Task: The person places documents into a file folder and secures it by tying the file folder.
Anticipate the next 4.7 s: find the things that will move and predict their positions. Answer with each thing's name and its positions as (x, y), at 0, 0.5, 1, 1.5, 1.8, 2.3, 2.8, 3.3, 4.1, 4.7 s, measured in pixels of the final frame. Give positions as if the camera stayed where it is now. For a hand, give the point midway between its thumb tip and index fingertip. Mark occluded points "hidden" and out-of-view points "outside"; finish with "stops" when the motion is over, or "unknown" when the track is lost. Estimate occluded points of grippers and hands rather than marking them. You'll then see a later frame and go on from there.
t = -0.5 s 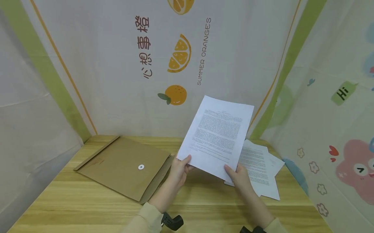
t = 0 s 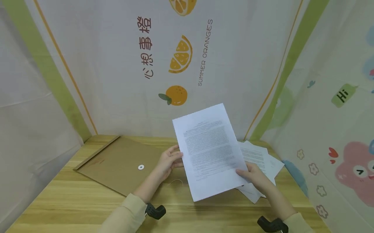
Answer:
printed white document: (209, 151) (212, 168) (207, 167) (201, 169) (201, 163) (201, 170) (200, 181) (199, 185) (196, 186) (194, 181)
left hand: (179, 150) (173, 148) (171, 150) (167, 143) (163, 149) (157, 160) (153, 172) (151, 178) (148, 182) (147, 186)
right hand: (232, 168) (242, 168) (237, 168) (225, 177) (229, 174) (233, 179) (231, 187) (230, 189) (226, 188) (223, 182)

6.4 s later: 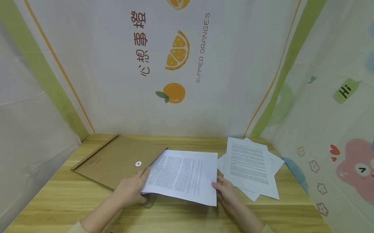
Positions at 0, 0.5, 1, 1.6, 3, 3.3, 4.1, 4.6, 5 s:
printed white document: (179, 175) (181, 171) (172, 179) (164, 177) (155, 172) (154, 171) (153, 169) stops
right hand: (209, 180) (212, 181) (195, 188) (184, 187) (160, 176) (153, 173) (152, 170) (152, 171) (155, 170)

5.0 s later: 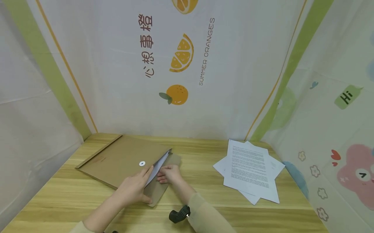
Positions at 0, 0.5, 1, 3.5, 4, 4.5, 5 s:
left hand: (149, 185) (148, 184) (150, 182) (209, 167) (215, 168) (218, 175) (222, 183)
right hand: (157, 171) (162, 170) (173, 164) (276, 178) (272, 180) (270, 181) (266, 181)

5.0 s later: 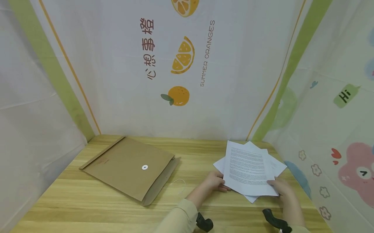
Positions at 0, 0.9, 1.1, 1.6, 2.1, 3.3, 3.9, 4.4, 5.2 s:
printed white document: (248, 168) (240, 161) (237, 162) (231, 168) (223, 170) (208, 157) (210, 166) (204, 175) (200, 185)
left hand: (224, 183) (214, 170) (212, 167) (202, 162) (191, 156) (169, 153) (165, 166) (161, 173) (150, 186)
right hand: (267, 180) (261, 175) (259, 174) (254, 175) unknown

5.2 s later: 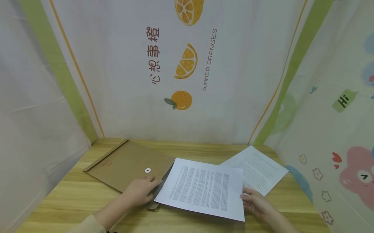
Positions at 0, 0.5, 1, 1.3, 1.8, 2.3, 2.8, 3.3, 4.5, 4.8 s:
printed white document: (202, 188) (202, 189) (198, 188) (193, 183) (187, 183) (179, 183) (169, 181) (165, 179) (160, 175) (159, 174)
left hand: (153, 188) (146, 191) (147, 189) (150, 193) stops
right hand: (234, 193) (234, 195) (230, 193) (226, 188) (215, 190) (203, 190) (187, 187) (183, 188) (159, 178) (158, 178)

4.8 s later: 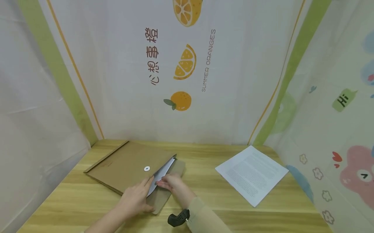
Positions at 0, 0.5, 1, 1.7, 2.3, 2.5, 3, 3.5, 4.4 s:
printed white document: (159, 175) (158, 174) (160, 180) hidden hidden hidden (160, 183) stops
left hand: (151, 194) (150, 194) (153, 196) (169, 179) (197, 163) (203, 158) (212, 158) (218, 161) (218, 167)
right hand: (157, 179) (158, 178) (165, 177) (194, 165) (242, 163) (258, 167) (270, 173) (275, 178) (270, 180)

